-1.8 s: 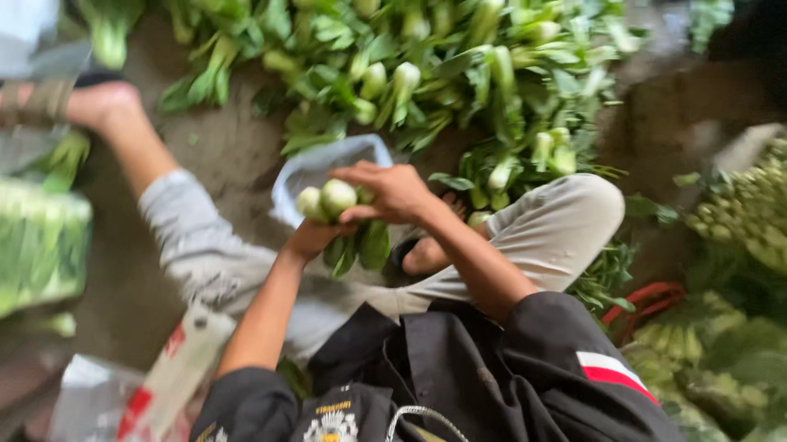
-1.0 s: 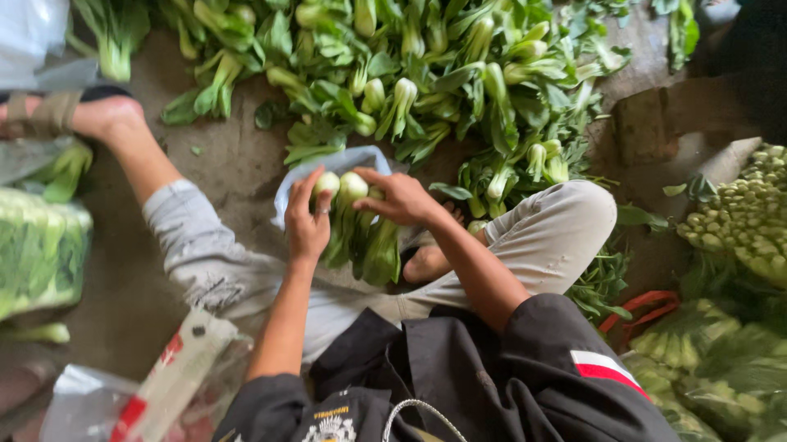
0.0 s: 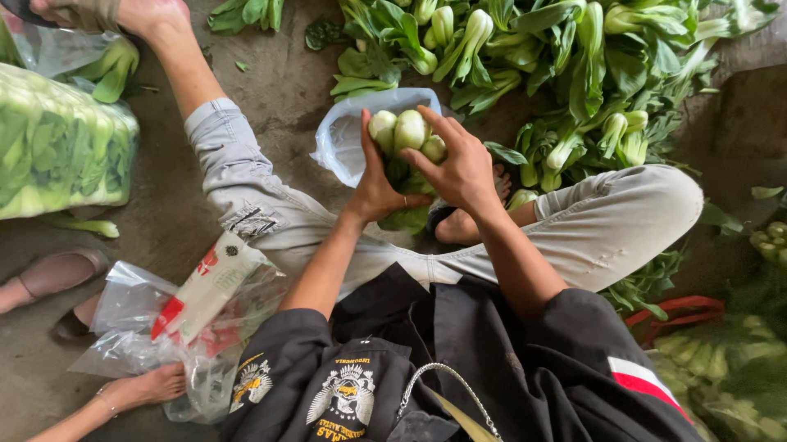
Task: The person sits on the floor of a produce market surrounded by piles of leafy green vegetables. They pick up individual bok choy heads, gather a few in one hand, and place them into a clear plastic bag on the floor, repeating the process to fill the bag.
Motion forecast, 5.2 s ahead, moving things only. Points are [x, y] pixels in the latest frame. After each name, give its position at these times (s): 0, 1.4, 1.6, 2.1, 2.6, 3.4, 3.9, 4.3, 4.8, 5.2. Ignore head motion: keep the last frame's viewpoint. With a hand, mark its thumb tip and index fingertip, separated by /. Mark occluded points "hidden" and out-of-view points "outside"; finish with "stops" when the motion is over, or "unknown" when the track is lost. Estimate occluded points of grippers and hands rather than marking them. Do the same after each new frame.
bunch of bok choy: [403, 147] [407, 167] [406, 175] [403, 172] [407, 182] [393, 183] [400, 172] [390, 173] [388, 174] [406, 183]
left hand: [430, 201]/[363, 111] [399, 177]/[376, 132] [397, 187]/[383, 139] [386, 164]/[375, 133] [391, 172]/[396, 139] [352, 139]/[344, 92] [399, 235]/[344, 130] [409, 254]/[353, 137] [411, 256]/[363, 141] [435, 266]/[399, 157]
right hand: [403, 155]/[420, 107] [429, 213]/[430, 131] [439, 224]/[429, 140] [432, 220]/[433, 146] [431, 243]/[427, 131] [418, 244]/[413, 144] [432, 252]/[424, 131] [427, 265]/[416, 139] [443, 192]/[403, 138] [420, 198]/[423, 143]

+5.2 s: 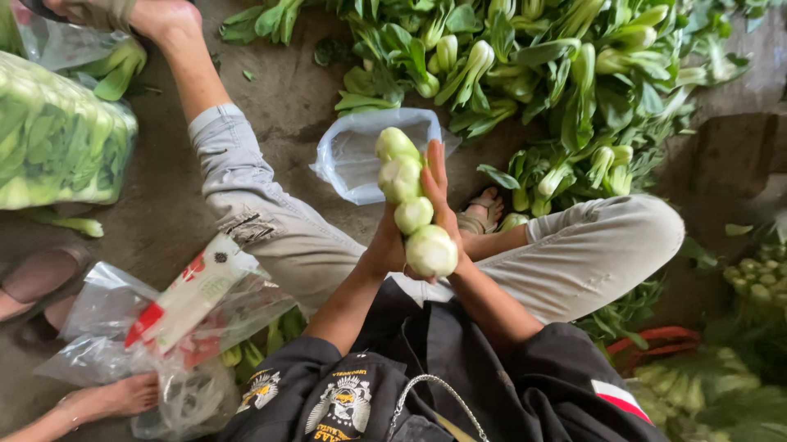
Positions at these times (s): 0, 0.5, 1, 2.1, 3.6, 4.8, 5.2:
bunch of bok choy: [409, 200] [442, 223] [376, 181] [405, 167] [397, 162] [408, 148] [404, 146]
clear bluish plastic bag: [375, 153] [375, 153] [375, 153] [385, 154] [387, 154] [394, 148] [394, 147]
left hand: [431, 283]/[401, 175] [450, 294]/[435, 179] [405, 241]/[372, 153] [413, 195]/[421, 126] unknown
right hand: [422, 215]/[427, 163] [475, 216]/[461, 193] [454, 164]/[438, 136] [437, 160]/[450, 141] [418, 122]/[416, 114] [430, 178]/[428, 192] [423, 179]/[429, 197]

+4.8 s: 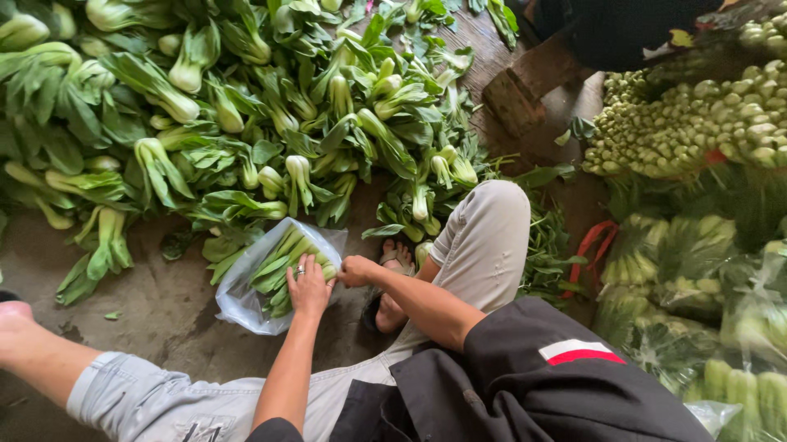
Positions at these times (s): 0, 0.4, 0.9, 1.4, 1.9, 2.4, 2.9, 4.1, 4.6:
bunch of bok choy: hidden hidden hidden hidden hidden hidden [290, 179] [309, 247] [346, 184]
left hand: [337, 275]/[320, 257] [340, 269]/[320, 255] [286, 266]/[281, 263] [281, 264]/[297, 272] [290, 244]/[291, 245] [260, 234]/[245, 206] [250, 237]/[224, 222] [253, 263]/[253, 275] [220, 221]/[219, 223]
right hand: [328, 275]/[336, 286] [323, 280]/[340, 288] [294, 259]/[297, 265] [282, 270]/[282, 279] [255, 182]/[251, 173] unknown

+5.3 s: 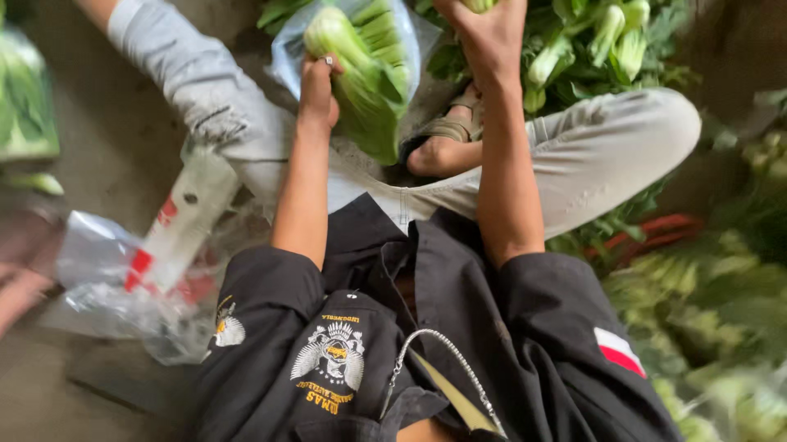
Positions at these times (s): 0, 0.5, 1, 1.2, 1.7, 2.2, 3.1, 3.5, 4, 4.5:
bunch of bok choy: [477, 6] outside outside outside outside outside [419, 10] outside [394, 2] [344, 50]
large leafy bok choy head: [357, 80] [383, 83] hidden hidden hidden hidden hidden hidden hidden hidden
left hand: [333, 44]/[340, 29] [372, 31]/[376, 38] outside outside outside [380, 15]/outside [397, 39]/[387, 22] outside outside [296, 8]/outside
right hand: outside outside outside outside outside [433, 14]/outside [440, 13]/outside [438, 22]/outside [390, 76]/outside [352, 125]/[344, 5]

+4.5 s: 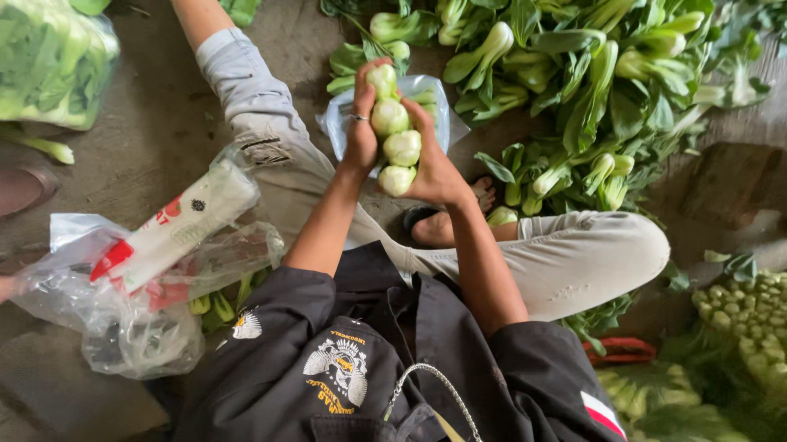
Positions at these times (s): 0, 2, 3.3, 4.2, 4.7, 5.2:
bunch of bok choy: [395, 130] [490, 139] [473, 143] [411, 127] [444, 113] [434, 109]
right hand: [381, 189]/[406, 98] [450, 172]/[495, 97] [460, 197]/[481, 85] [396, 191]/[433, 88] [428, 179]/[474, 68] [403, 174]/[453, 64]

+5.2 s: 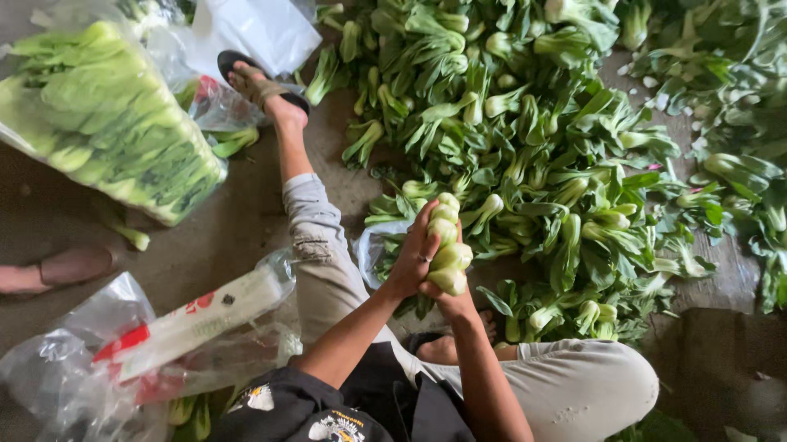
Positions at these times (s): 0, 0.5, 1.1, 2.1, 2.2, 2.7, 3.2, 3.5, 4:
clear bluish plastic bag: [384, 254] [384, 254] [384, 254] [384, 254] [384, 254] [384, 254] [384, 254] [409, 263] [413, 257]
bunch of bok choy: [445, 243] [440, 227] [399, 201] [430, 250] [429, 255] [446, 272] [448, 271] [403, 272] [395, 256]
left hand: [436, 233]/[434, 200] [433, 214]/[462, 201] [376, 199]/[381, 191] [404, 248]/[417, 225] [399, 252]/[415, 226] [425, 260]/[427, 231] [402, 252]/[426, 244] [362, 247]/[357, 248] [378, 271]/[371, 273]
right hand: [418, 285]/[459, 219] [409, 261]/[465, 191] [407, 198]/[403, 160] [440, 292]/[453, 226] [440, 302]/[458, 228] [421, 308]/[440, 266] [428, 290]/[437, 264] [419, 289]/[400, 248] [402, 270]/[388, 227]

